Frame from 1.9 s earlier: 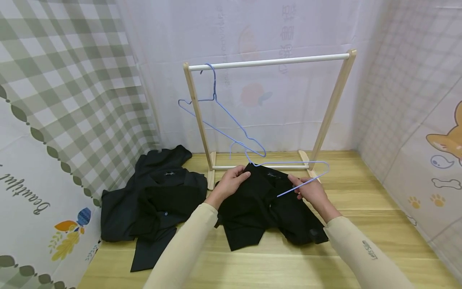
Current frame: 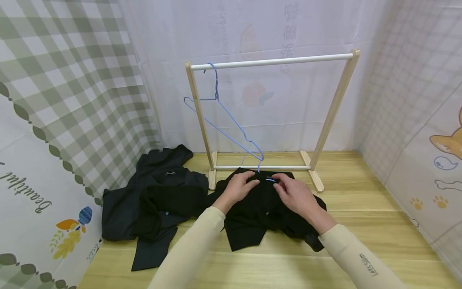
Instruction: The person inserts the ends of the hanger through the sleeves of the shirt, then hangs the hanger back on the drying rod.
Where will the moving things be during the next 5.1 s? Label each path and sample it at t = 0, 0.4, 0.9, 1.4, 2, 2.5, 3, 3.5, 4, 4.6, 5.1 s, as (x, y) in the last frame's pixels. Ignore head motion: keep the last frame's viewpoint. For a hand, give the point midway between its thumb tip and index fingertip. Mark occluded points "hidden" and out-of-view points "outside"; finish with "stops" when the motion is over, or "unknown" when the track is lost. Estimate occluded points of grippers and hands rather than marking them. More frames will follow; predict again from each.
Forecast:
black button-up shirt: (266, 209) (269, 207) (270, 205) (270, 206) (272, 201) (270, 203) (272, 202) (276, 199) (277, 198) (279, 195) (290, 203)
light blue wire hanger: (262, 176) (259, 176) (259, 173) (262, 175) (274, 165) (267, 169) (270, 168) (284, 163) (285, 163) (279, 155) (274, 148)
left hand: (262, 177) (258, 179) (258, 176) (263, 177) (239, 178) (253, 174) (257, 175) (254, 172) (253, 168) (249, 164) (247, 162)
right hand: (283, 180) (308, 177) (310, 182) (304, 189) (314, 177) (307, 179) (305, 183) (326, 184) (332, 186) (351, 189) (366, 189)

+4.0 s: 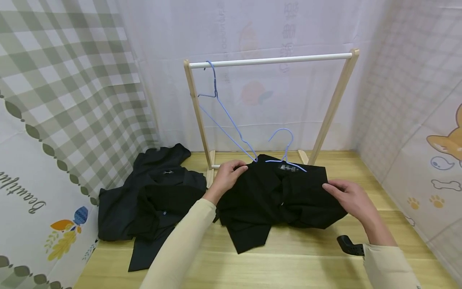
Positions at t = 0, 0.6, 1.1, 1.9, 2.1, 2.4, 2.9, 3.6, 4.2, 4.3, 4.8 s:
black button-up shirt: (276, 197) (277, 195) (288, 202) (285, 206) (285, 206) (284, 205) (285, 206) (284, 206) (289, 203) (291, 202) (293, 194)
light blue wire hanger: (284, 162) (278, 155) (273, 148) (282, 158) (281, 159) (279, 157) (279, 157) (282, 161) (297, 155) (303, 152) (326, 143)
left hand: (252, 167) (248, 163) (245, 161) (253, 164) (261, 163) (261, 164) (264, 160) (265, 162) (258, 161) (251, 160) (228, 172)
right hand: (330, 185) (349, 189) (363, 188) (326, 178) (324, 178) (325, 179) (330, 181) (321, 184) (337, 177) (342, 177) (363, 173)

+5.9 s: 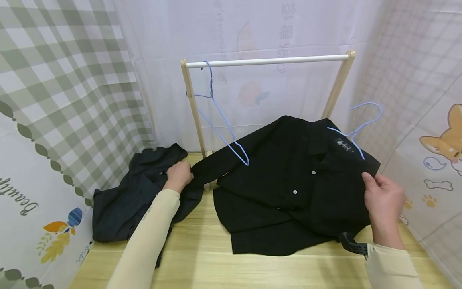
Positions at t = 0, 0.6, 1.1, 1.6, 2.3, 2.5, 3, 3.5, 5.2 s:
black button-up shirt: (294, 186) (302, 180) (304, 176) (301, 180) (298, 181) (297, 180) (296, 183) (294, 183) (292, 185)
light blue wire hanger: (349, 138) (366, 130) (374, 127) (362, 132) (365, 135) (368, 134) (363, 136) (360, 136) (355, 137)
left hand: (192, 174) (200, 162) (202, 152) (226, 178) (231, 170) (220, 173) (211, 183) (203, 163) unknown
right hand: (376, 183) (385, 178) (389, 178) (378, 179) (380, 182) (381, 181) (376, 182) (373, 182) (365, 180)

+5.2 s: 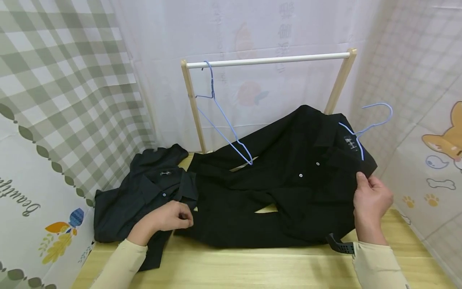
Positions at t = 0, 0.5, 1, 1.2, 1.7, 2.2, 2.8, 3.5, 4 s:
black button-up shirt: (292, 185) (289, 189) (288, 190) (288, 191) (288, 192) (282, 193) (281, 192) (283, 190) (305, 182)
light blue wire hanger: (355, 136) (355, 136) (358, 136) (356, 137) (356, 138) (346, 137) (337, 134) (339, 127) (379, 96)
right hand: (366, 180) (367, 182) (369, 182) (368, 183) (369, 184) (364, 182) (358, 177) (363, 170) (414, 145)

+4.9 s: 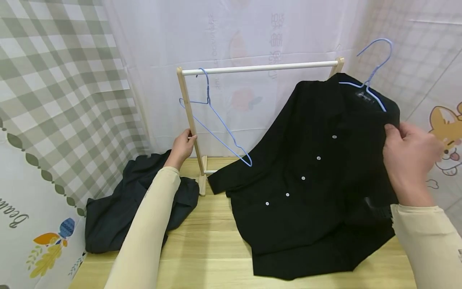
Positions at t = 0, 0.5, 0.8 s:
light blue wire hanger: (365, 87) (343, 72) (334, 81)
right hand: (401, 132) (382, 102) (369, 106)

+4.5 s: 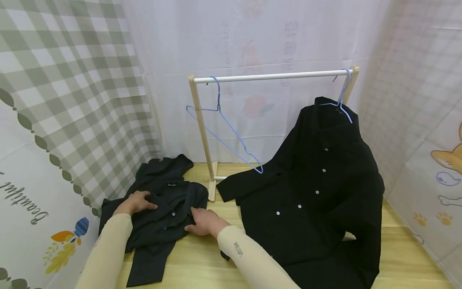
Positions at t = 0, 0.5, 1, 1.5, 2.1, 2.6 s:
dark blue-gray button-up shirt: (157, 217) (160, 217) (162, 221) (167, 219) (192, 219) (225, 169)
left hand: (154, 202) (157, 207) (165, 212) (164, 190) (193, 151) (211, 89)
right hand: (191, 218) (193, 213) (201, 208) (212, 200) (249, 175) (289, 100)

